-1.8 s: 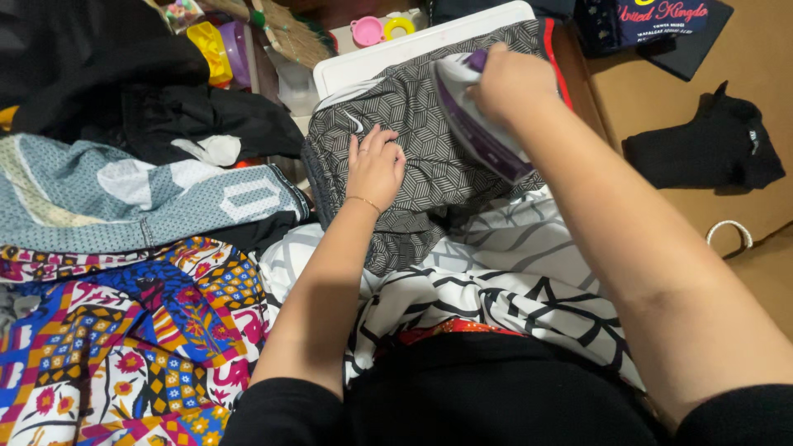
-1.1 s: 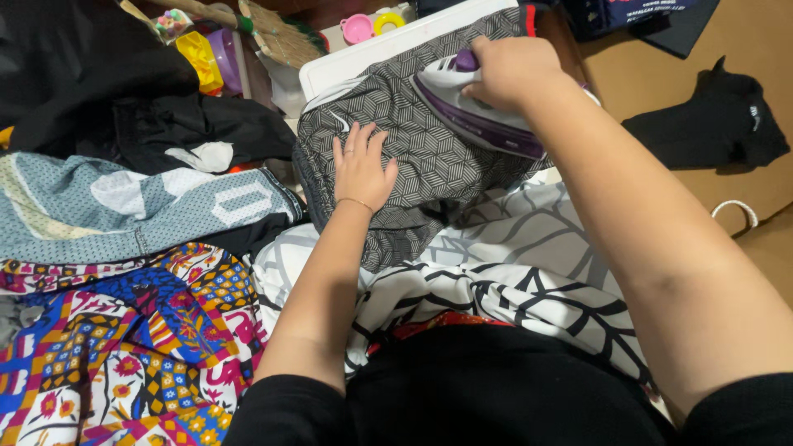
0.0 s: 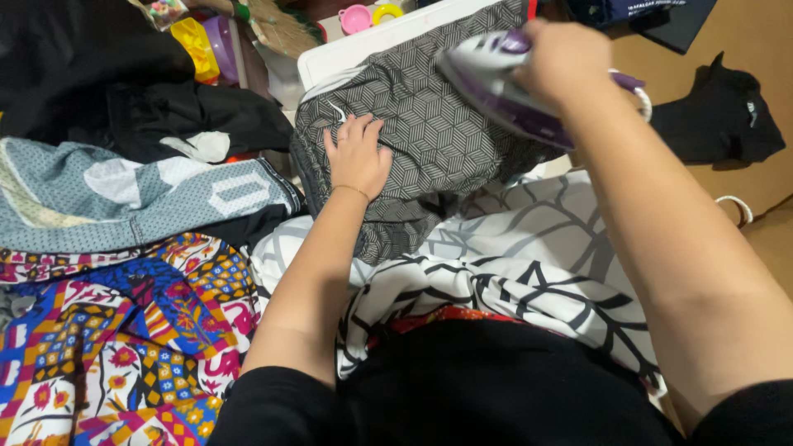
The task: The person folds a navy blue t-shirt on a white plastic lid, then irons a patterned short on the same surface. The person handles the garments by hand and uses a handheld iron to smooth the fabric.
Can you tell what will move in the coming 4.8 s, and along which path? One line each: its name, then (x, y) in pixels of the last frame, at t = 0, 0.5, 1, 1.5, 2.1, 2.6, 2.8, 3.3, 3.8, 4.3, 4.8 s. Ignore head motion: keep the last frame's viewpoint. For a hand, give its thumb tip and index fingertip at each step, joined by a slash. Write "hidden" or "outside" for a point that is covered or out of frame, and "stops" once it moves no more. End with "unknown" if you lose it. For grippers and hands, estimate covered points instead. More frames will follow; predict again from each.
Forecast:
purple and white iron: (511, 87) (490, 112) (497, 102) (503, 84) (502, 69) (485, 91) (472, 90) (467, 78) (556, 36) (627, 81) (628, 80)
gray patterned shorts with red trim: (409, 130) (409, 130) (409, 130) (409, 130) (409, 130) (409, 130) (409, 130) (409, 130) (409, 130) (409, 130) (440, 124)
left hand: (384, 148)/(380, 124) (381, 105)/(381, 95) (384, 107)/(353, 83) (389, 121)/(354, 91) (390, 120)/(354, 92) (389, 119)/(353, 90) (387, 118)/(353, 90) (387, 114)/(353, 86) (385, 117)/(352, 87) (481, 131)/(485, 121) (472, 51)/(474, 39)
right hand: (510, 79)/(526, 44) (489, 97)/(492, 48) (491, 66)/(516, 31) (496, 44)/(517, 12) (496, 28)/outside (475, 62)/(479, 28) (462, 59)/(470, 23) (457, 50)/(461, 20) (589, 36)/(580, 6) (669, 74)/(678, 41) (650, 80)/(668, 47)

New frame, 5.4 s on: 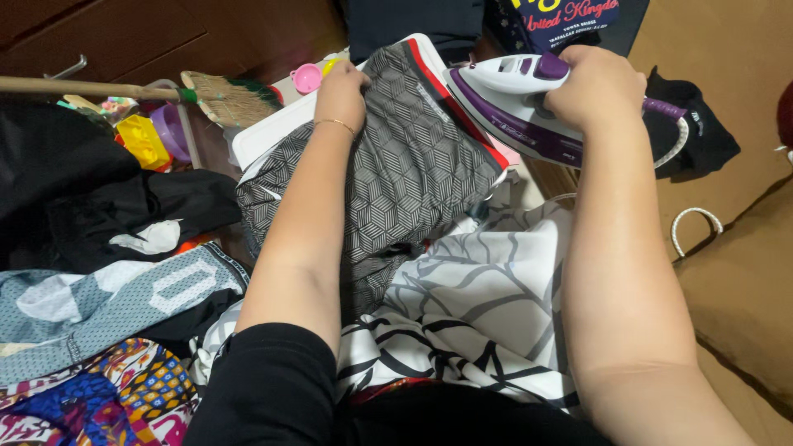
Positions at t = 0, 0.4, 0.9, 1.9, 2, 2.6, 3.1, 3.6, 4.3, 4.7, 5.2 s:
purple and white iron: (527, 107) (518, 110) (527, 91) (487, 112) (465, 123) (412, 154) (406, 155) (411, 172) (408, 158) (417, 166) (409, 163)
gray patterned shorts with red trim: (375, 173) (370, 176) (358, 175) (334, 186) stops
left hand: (360, 89)/(369, 84) (350, 77)/(342, 73) (432, 128)/(425, 116) (367, 181)/(356, 154) (358, 189)/(339, 157) (329, 194)/(315, 175) (325, 198)/(318, 193) (325, 199)/(318, 194) (352, 226)/(331, 193) (341, 238)/(335, 193) (341, 237)/(338, 199)
right hand: (554, 103)/(557, 72) (545, 98)/(544, 74) (557, 87)/(566, 52) (512, 101)/(515, 77) (480, 119)/(488, 84) (405, 171)/(401, 119) (406, 170)/(385, 132) (421, 188)/(388, 159) (411, 173)/(393, 137) (430, 177)/(402, 148) (416, 179)/(392, 145)

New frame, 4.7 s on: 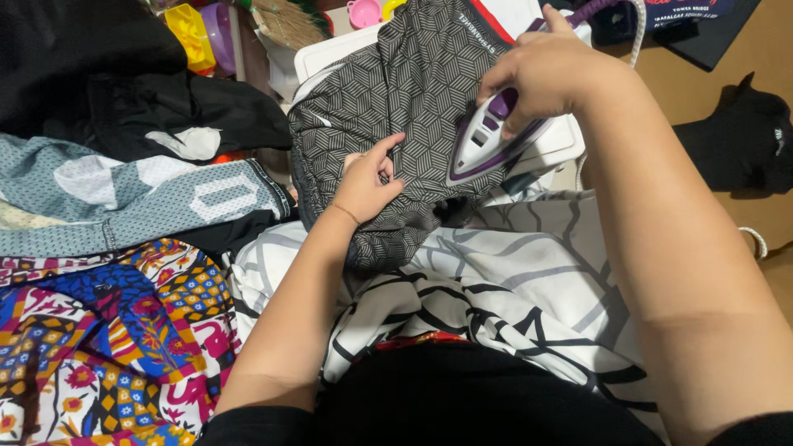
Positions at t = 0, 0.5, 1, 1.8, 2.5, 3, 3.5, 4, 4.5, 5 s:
purple and white iron: (499, 126) (494, 122) (485, 113) (494, 119) (494, 115) (501, 126) (489, 120) (506, 107) (739, 173) (729, 221)
left hand: (400, 185)/(405, 138) (400, 184)/(407, 145) (406, 190)/(401, 134) (405, 189)/(399, 135) (398, 183)/(397, 135) (394, 183)/(395, 135) (391, 183)/(393, 136) (399, 177)/(393, 136) (569, 177)/(590, 131) (703, 237)/(734, 191)
right hand: (511, 140)/(488, 105) (497, 139)/(481, 99) (482, 128)/(478, 88) (494, 136)/(480, 97) (497, 137)/(480, 102) (504, 143)/(480, 109) (490, 133)/(477, 95) (545, 103)/(529, 81) (748, 202)/(791, 181) (711, 254)/(751, 247)

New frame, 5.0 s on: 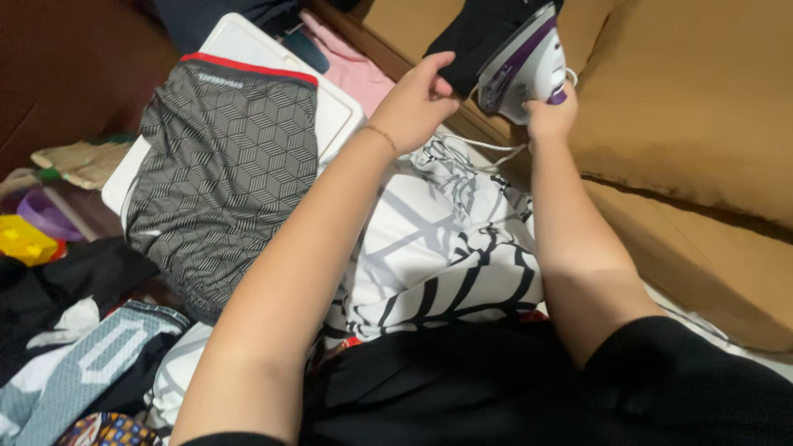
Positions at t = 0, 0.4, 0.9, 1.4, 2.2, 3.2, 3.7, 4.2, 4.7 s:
purple and white iron: (524, 68) (521, 75) (515, 76) (504, 74) stops
gray patterned shorts with red trim: (223, 173) (223, 173) (223, 173) (223, 173) (230, 193) (215, 188) (222, 152) (215, 138) (229, 137)
left hand: (453, 107)/(451, 57) (442, 115)/(437, 65) (419, 87)/(412, 43) (238, 151)/(221, 129) (175, 256)/(158, 273) (110, 240)/(81, 225) (56, 164)/(43, 147) (160, 200)/(95, 192) (162, 238)/(126, 239)
right hand: (524, 104)/(546, 78) (516, 106)/(541, 86) (513, 106)/(563, 71) (325, 118)/(325, 99) (290, 200)/(315, 189) (250, 124)/(244, 126) (220, 55)/(206, 49) (302, 121)/(300, 76) outside

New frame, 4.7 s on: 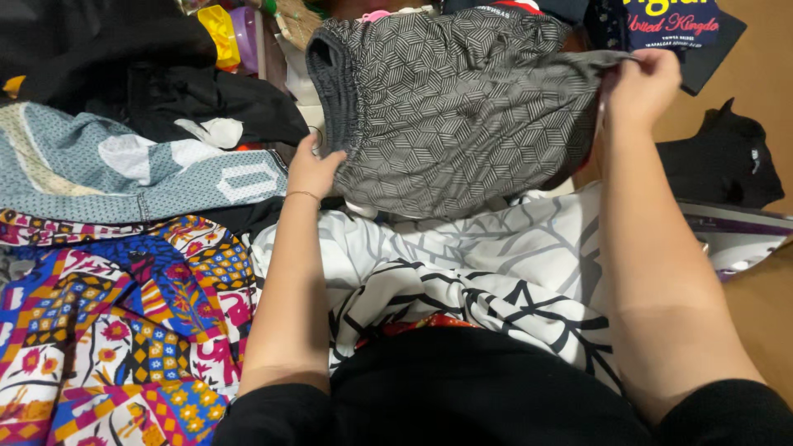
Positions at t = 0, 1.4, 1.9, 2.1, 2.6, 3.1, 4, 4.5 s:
gray patterned shorts with red trim: (452, 114) (411, 106) (437, 119) (439, 128) (447, 129) (452, 132) (442, 87) (440, 115)
left hand: (342, 153)/(312, 130) (310, 97)/(277, 84) (422, 200)/(435, 173) (427, 199)/(450, 179) (432, 189)/(434, 174) (413, 179)/(419, 167) (394, 146)/(395, 138) (387, 171)/(399, 174)
right hand: (621, 62)/(639, 52) (445, 76)/(452, 9) (577, 154)/(603, 109) (569, 165)/(597, 118) (596, 121)/(593, 108) (585, 205)/(566, 146) unknown

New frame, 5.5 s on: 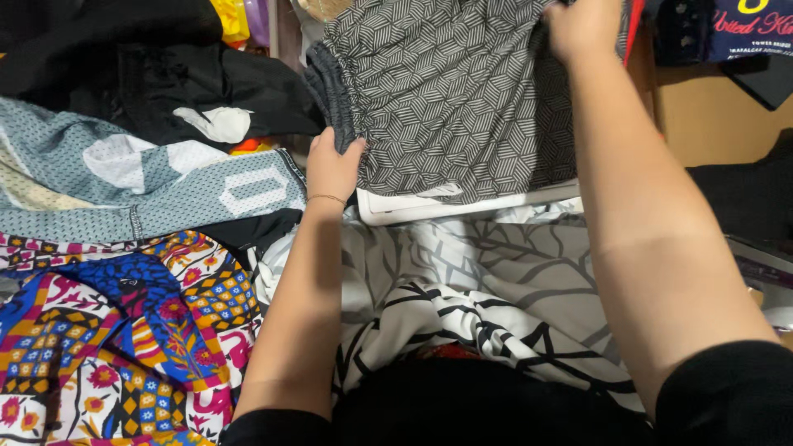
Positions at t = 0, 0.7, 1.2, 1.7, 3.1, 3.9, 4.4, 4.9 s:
gray patterned shorts with red trim: (458, 93) (469, 106) (483, 110) (492, 126) (496, 121) (490, 118) (487, 111) (476, 99)
left hand: (361, 141)/(339, 137) (340, 155)/(320, 143) (452, 211)/(453, 185) (499, 224)/(510, 198) (476, 222)/(472, 217) (474, 230)/(464, 227) (503, 181)/(507, 157) (505, 165)/(504, 132)
right hand: (543, 10)/outside (524, 139)/(569, 98) (657, 129)/(671, 114) (653, 123)/(644, 124) (642, 142)/(634, 137) (627, 96)/(631, 99) (606, 81)/(598, 74) (567, 85)/(578, 59)

